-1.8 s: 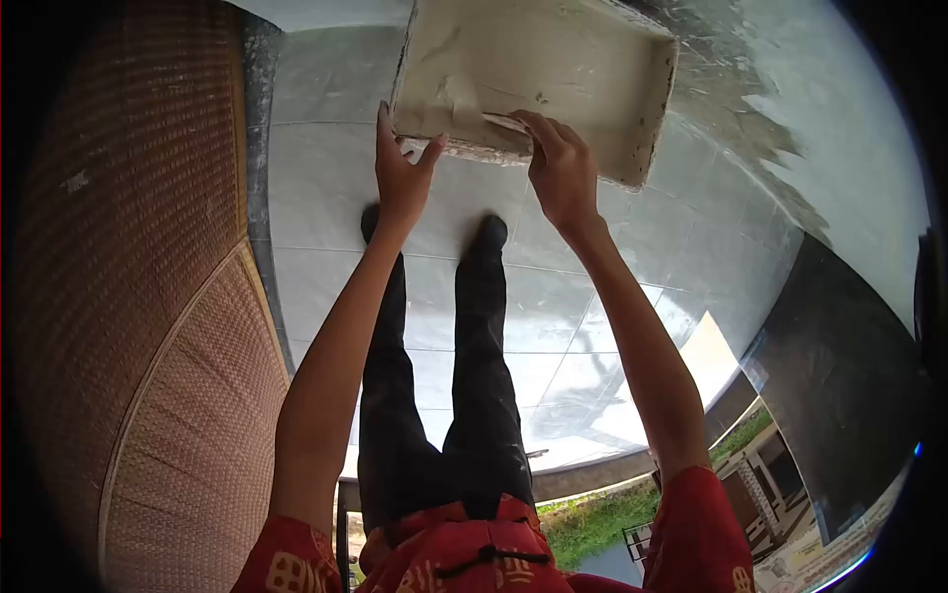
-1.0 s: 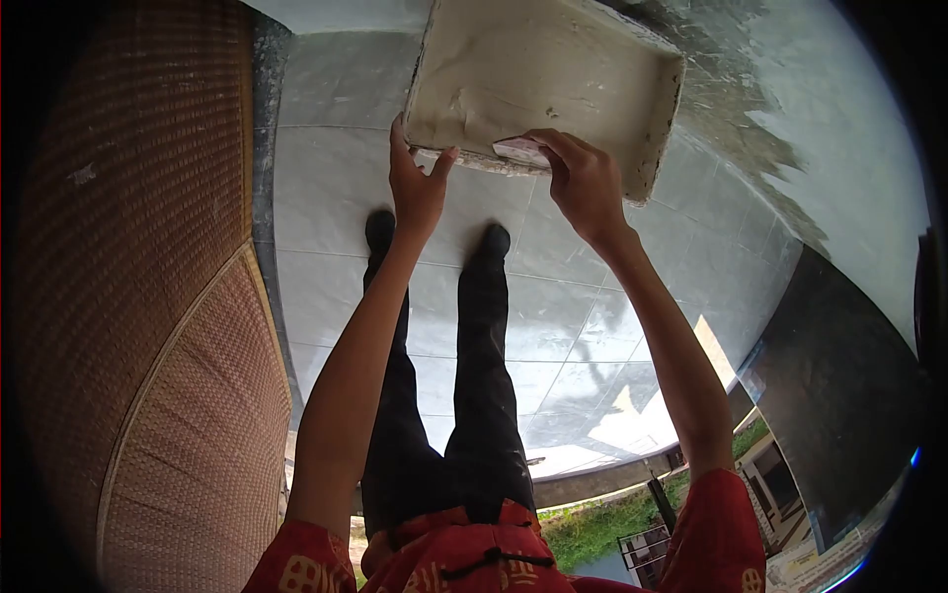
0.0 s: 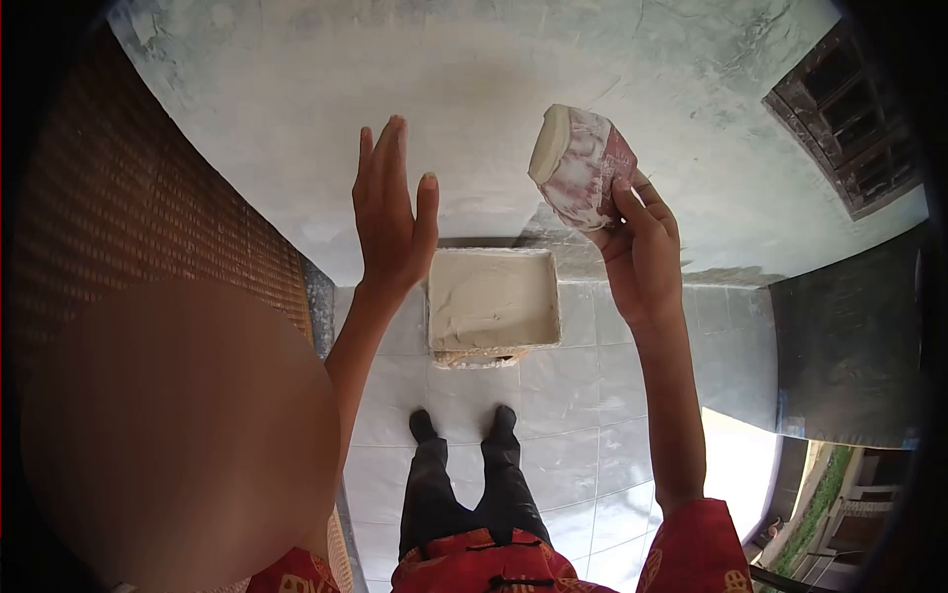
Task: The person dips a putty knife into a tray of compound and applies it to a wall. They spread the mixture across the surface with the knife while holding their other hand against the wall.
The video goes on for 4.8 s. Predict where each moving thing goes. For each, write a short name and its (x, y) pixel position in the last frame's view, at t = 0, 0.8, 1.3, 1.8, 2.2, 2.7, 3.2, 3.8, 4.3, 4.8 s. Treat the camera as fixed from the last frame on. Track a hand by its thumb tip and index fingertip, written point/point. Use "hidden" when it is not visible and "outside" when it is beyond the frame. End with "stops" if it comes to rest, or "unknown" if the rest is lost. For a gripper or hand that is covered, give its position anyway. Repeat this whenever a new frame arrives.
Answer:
red plastic putty scraper: (582, 166) hidden hidden hidden hidden hidden (796, 11) hidden hidden hidden

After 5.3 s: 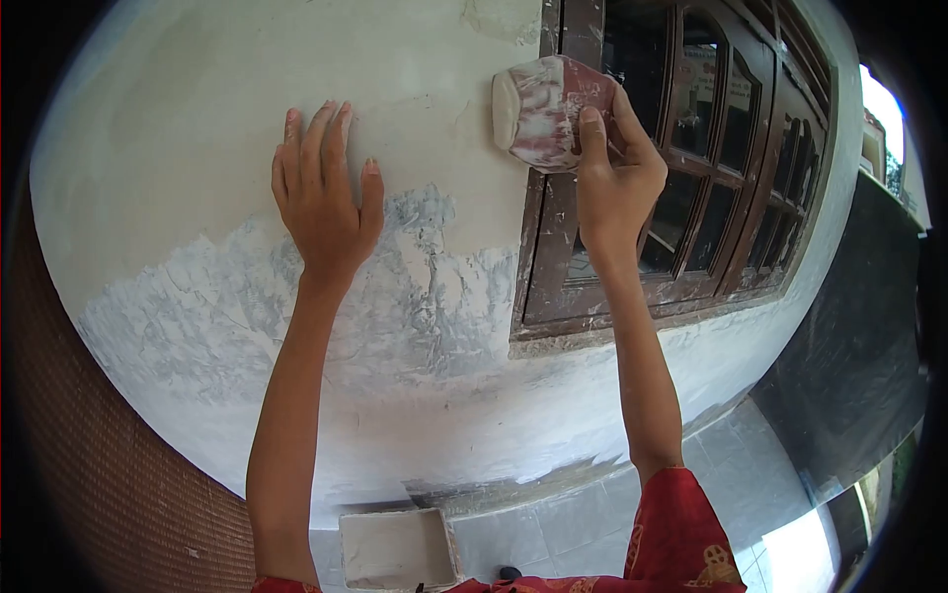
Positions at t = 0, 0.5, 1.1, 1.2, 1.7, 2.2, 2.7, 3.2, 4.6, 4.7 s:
red plastic putty scraper: (552, 114) (575, 125) (504, 110) (528, 111) (608, 125) (560, 115) (604, 114) (556, 119) (551, 122) (583, 126)
right hand: (592, 115)/(610, 84) (605, 126)/(619, 105) (546, 107)/(565, 73) (565, 112)/(585, 80) (636, 126)/(652, 105) (595, 114)/(607, 91) (629, 115)/(640, 93) (592, 117)/(606, 87) (593, 121)/(605, 96) (612, 122)/(622, 101)

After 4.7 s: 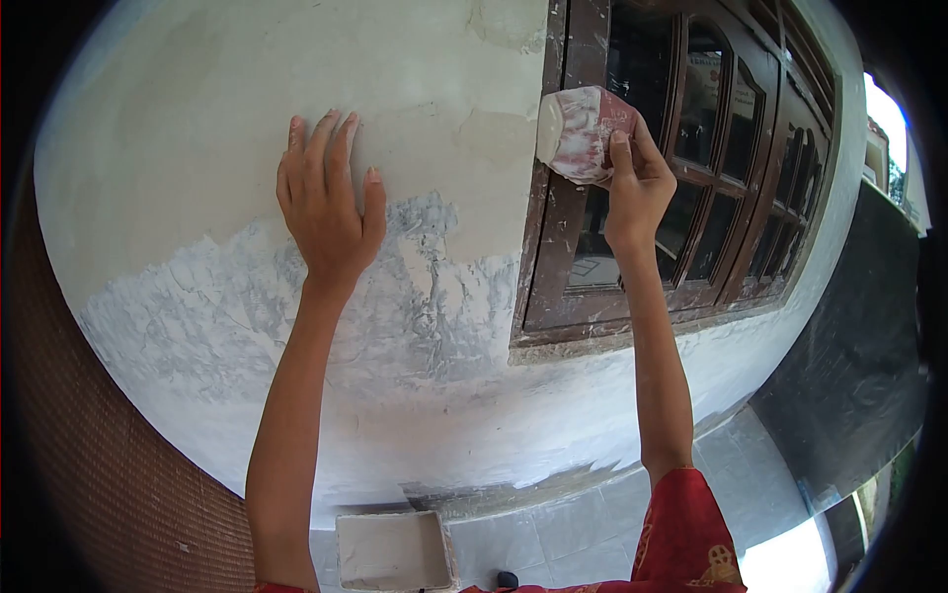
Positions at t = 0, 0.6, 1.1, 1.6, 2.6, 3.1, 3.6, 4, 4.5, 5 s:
red plastic putty scraper: (587, 135) (542, 117) (509, 104) (602, 132) (562, 133) (601, 125) (588, 126) (468, 146) (356, 364) (331, 514)
right hand: (615, 132)/(625, 111) (581, 114)/(594, 88) (558, 101)/(574, 72) (615, 132)/(629, 108) (592, 135)/(603, 116) (629, 131)/(637, 111) (626, 130)/(634, 109) (520, 148)/(538, 122) (437, 437)/(492, 321) (361, 543)/(362, 507)

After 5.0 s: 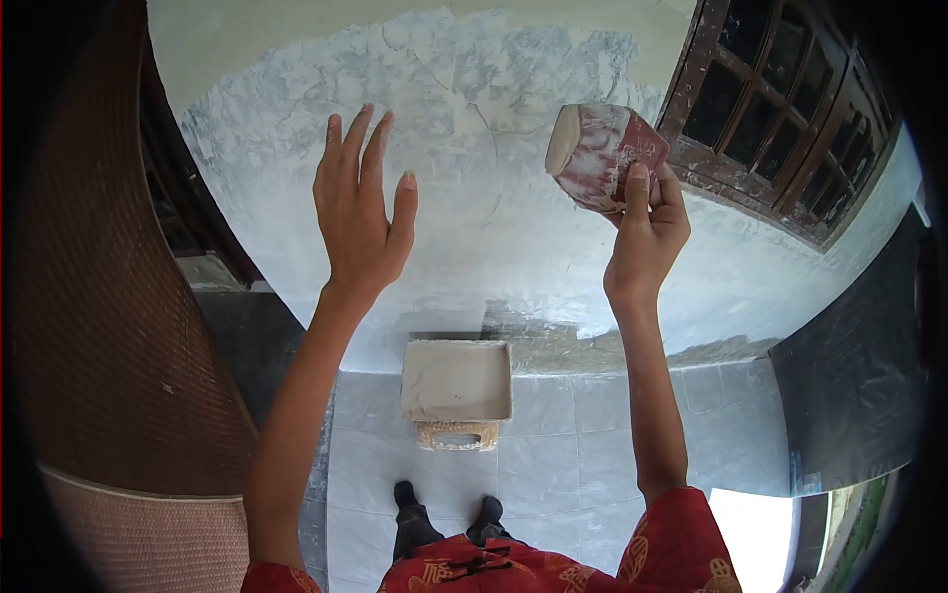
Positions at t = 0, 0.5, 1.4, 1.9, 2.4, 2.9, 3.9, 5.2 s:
red plastic putty scraper: (604, 156) (487, 284) (446, 388) (438, 390) (438, 403) (436, 410) (441, 365) (713, 61)
left hand: (408, 175)/(392, 116) (380, 297)/(372, 268) (407, 396)/(395, 381) (423, 417)/(398, 395) unknown
right hand: (639, 165)/(629, 153) (501, 285)/(503, 282) (452, 388)/(452, 382) (446, 392)/(440, 388) (445, 402)/(441, 398) (443, 408)/(440, 405) (450, 360)/(450, 356) (750, 88)/(726, 67)

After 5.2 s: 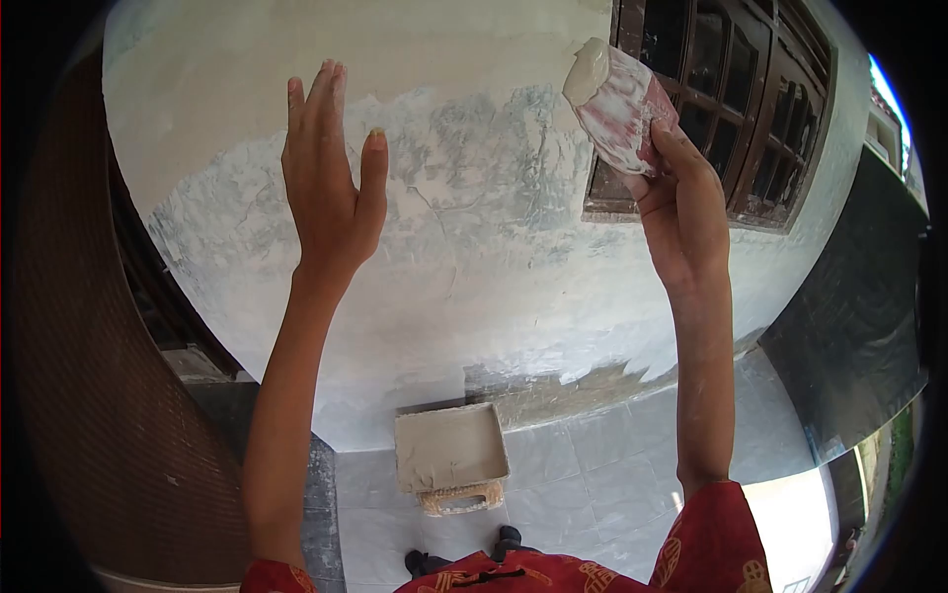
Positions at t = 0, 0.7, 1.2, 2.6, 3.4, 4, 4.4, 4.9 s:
red plastic putty scraper: (621, 108) (632, 88) (552, 106) (586, 111) (594, 84) (569, 102) (588, 109) (568, 110)
left hand: (383, 131)/(345, 69) (472, 79)/(446, 27) (466, 96)/(455, 60) (472, 85)/(461, 50) (464, 85)/(448, 53) stops
right hand: (663, 125)/(636, 109) (665, 99)/(648, 89) (569, 128)/(564, 104) (599, 114)/(613, 88) (603, 80)/(618, 62) (579, 104)/(588, 83) (600, 107)/(612, 88) (586, 109)/(596, 88)

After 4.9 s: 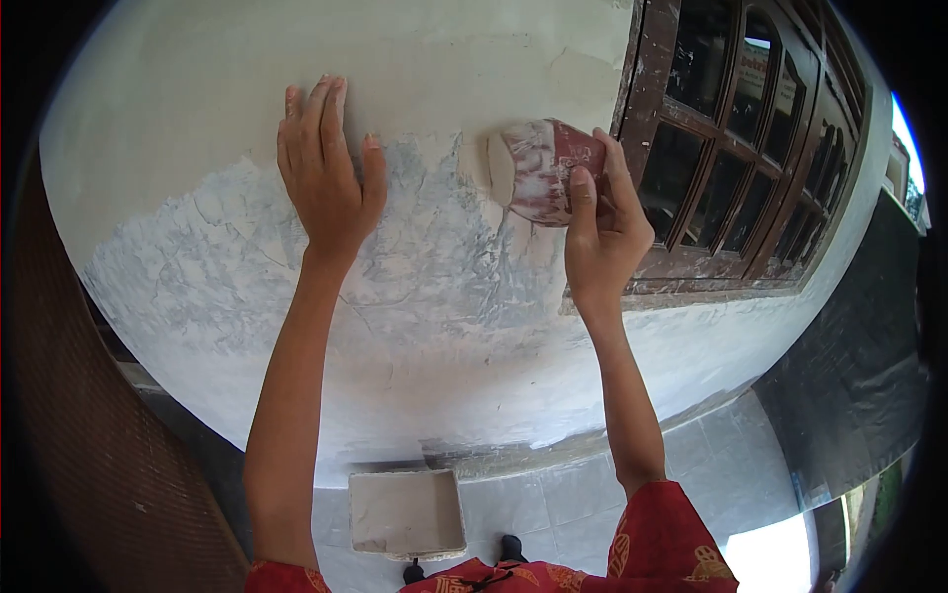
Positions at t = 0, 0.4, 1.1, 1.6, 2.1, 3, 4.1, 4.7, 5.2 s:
red plastic putty scraper: (547, 172) (518, 171) (506, 148) (605, 137) (556, 165) (592, 152) (592, 157) (515, 149) (600, 164)
right hand: (578, 171)/(597, 134) (549, 171)/(567, 133) (547, 145)/(562, 110) (620, 133)/(637, 104) (594, 165)/(613, 135) (609, 148)/(626, 120) (624, 153)/(643, 127) (548, 147)/(565, 110) (636, 163)/(654, 137)

